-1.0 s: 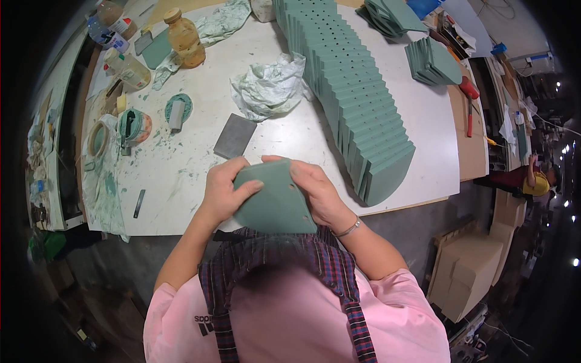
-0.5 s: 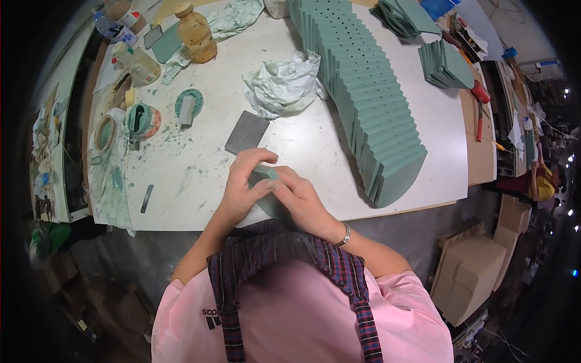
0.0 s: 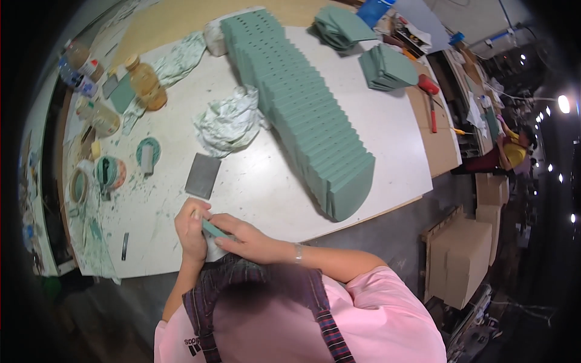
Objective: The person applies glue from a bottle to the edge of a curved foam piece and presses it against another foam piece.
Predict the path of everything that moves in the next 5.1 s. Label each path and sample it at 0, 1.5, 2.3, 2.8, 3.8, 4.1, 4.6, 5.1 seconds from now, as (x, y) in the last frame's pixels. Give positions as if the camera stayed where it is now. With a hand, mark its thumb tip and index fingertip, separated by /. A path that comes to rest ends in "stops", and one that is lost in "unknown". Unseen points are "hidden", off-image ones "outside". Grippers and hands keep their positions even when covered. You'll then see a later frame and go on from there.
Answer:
green quarter-round panel with holes: (216, 236) (274, 213) (276, 211) (283, 220) (383, 237) (261, 249) (342, 239) (352, 235)
left hand: (198, 211)/(207, 216) (271, 179)/(259, 178) (275, 181)/(251, 183) (284, 206)/(249, 201) (400, 215)/(379, 208) (258, 222)/(244, 224) (351, 212)/(332, 210) (368, 209)/(345, 207)
right hand: (219, 242)/(208, 223) (294, 166)/(270, 169) (298, 169)/(276, 170) (310, 203)/(276, 195) (419, 221)/(405, 205) (274, 219)/(256, 213) (368, 213)/(354, 202) (388, 207)/(372, 201)

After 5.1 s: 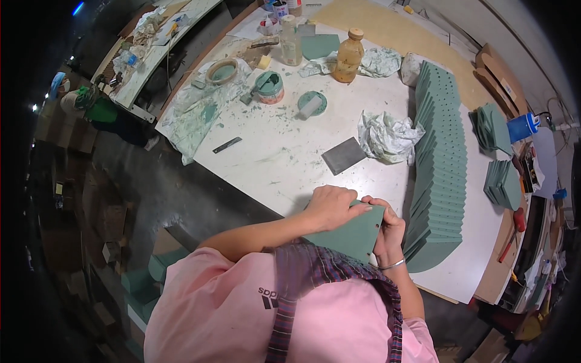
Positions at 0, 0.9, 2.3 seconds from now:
green quarter-round panel with holes: (352, 234) (340, 214) (279, 174)
left hand: (368, 209)/(345, 207) (344, 180)/(329, 181) (254, 147)/(260, 126)
right hand: (388, 207)/(373, 200) (377, 191)/(359, 178) (308, 155)/(296, 157)

